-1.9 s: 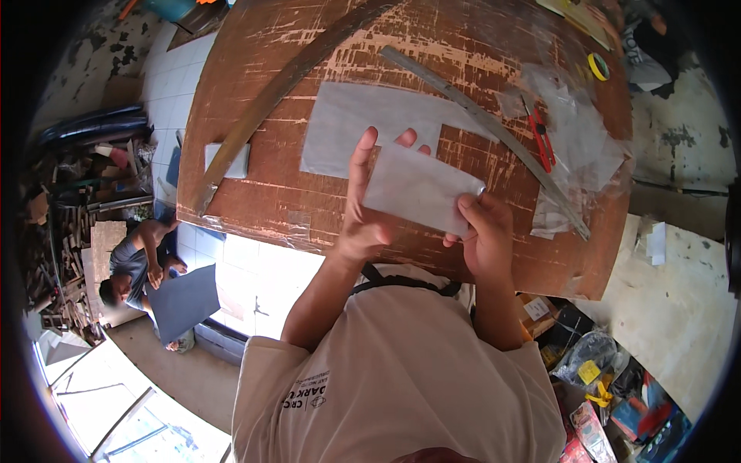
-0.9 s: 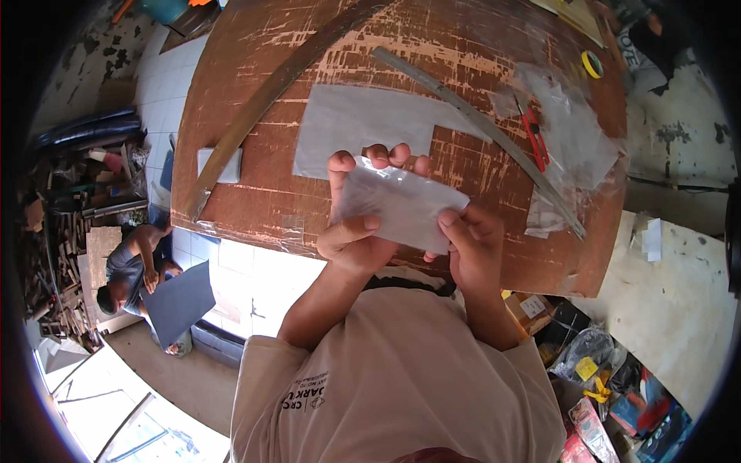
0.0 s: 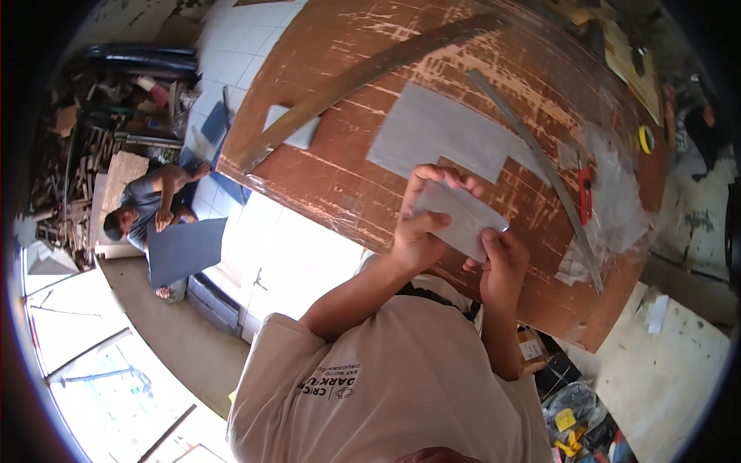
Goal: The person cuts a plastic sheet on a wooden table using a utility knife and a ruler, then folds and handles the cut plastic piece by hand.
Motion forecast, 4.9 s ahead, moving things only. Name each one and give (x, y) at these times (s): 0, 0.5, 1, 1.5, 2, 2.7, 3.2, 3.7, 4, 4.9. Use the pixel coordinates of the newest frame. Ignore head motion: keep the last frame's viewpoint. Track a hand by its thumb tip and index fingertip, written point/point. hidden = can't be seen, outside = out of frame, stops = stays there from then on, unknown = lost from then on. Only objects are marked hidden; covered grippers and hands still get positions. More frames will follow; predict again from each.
small translucent plastic piece: (460, 220) (380, 190) (317, 162) (295, 169) (296, 165) (316, 166) (327, 164) (331, 170) (344, 167) (357, 176)
tiny clear plastic scrap: hidden hidden (370, 157) (371, 52) hidden hidden hidden hidden hidden hidden
left hand: (443, 226)/(436, 175) (351, 192)/(334, 150) (293, 166)/(281, 136) (271, 174)/(260, 149) (271, 160)/(266, 143) (291, 169)/(283, 131) (284, 146)/(286, 131) (298, 150)/(295, 138) (296, 150)/(295, 142) (323, 172)/(305, 117)
right hand: (485, 230)/(477, 231) (430, 199)/(432, 194) (380, 157)/(383, 156) (368, 59)/(374, 59) (332, 148)/(334, 148) (339, 167)/(349, 152) (358, 167)/(357, 164) (356, 165)/(355, 166) (364, 162)/(361, 163) (393, 184)/(384, 173)

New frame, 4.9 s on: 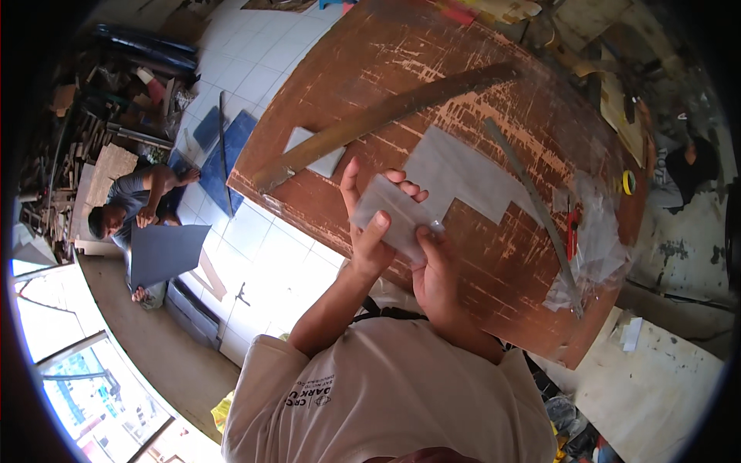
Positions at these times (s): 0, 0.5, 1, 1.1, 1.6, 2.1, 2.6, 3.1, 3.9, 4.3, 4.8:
small translucent plastic piece: (397, 219) (415, 230) (427, 249) (425, 245) (412, 232) (417, 220) (413, 222) (410, 223) (415, 229) (423, 234) (424, 235)
left hand: (382, 218)/(354, 157) (384, 194)/(379, 178) (415, 219)/(408, 199) (411, 219)/(400, 195) (402, 214)/(390, 181) (420, 213)/(428, 209) (417, 213)/(422, 208) (414, 213)/(423, 211) (418, 216)/(426, 212) (423, 218)/(441, 221) (422, 218)/(441, 222)
right hand: (423, 226)/(413, 215) (471, 235)/(450, 220) (483, 238)/(456, 223) (482, 239)/(451, 233) (427, 257)/(423, 267) (428, 251)/(425, 262) (433, 253)/(431, 250) (439, 249)/(437, 258) (434, 261)/(434, 253) stops

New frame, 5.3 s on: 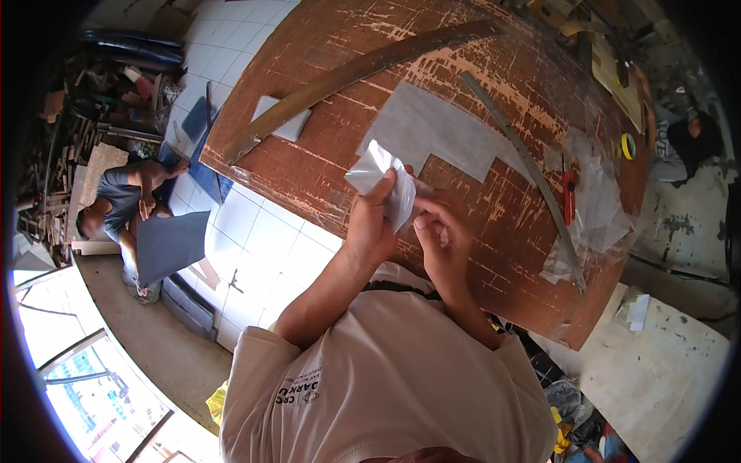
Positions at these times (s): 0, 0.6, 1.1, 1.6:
left hand: (387, 171)/(404, 168) (377, 171)/(383, 165) (396, 176)/(399, 179) (412, 184)/(412, 180)
right hand: (413, 217)/(414, 200) (412, 210)/(418, 212) (433, 195)/(427, 180) (418, 184)/(415, 192)

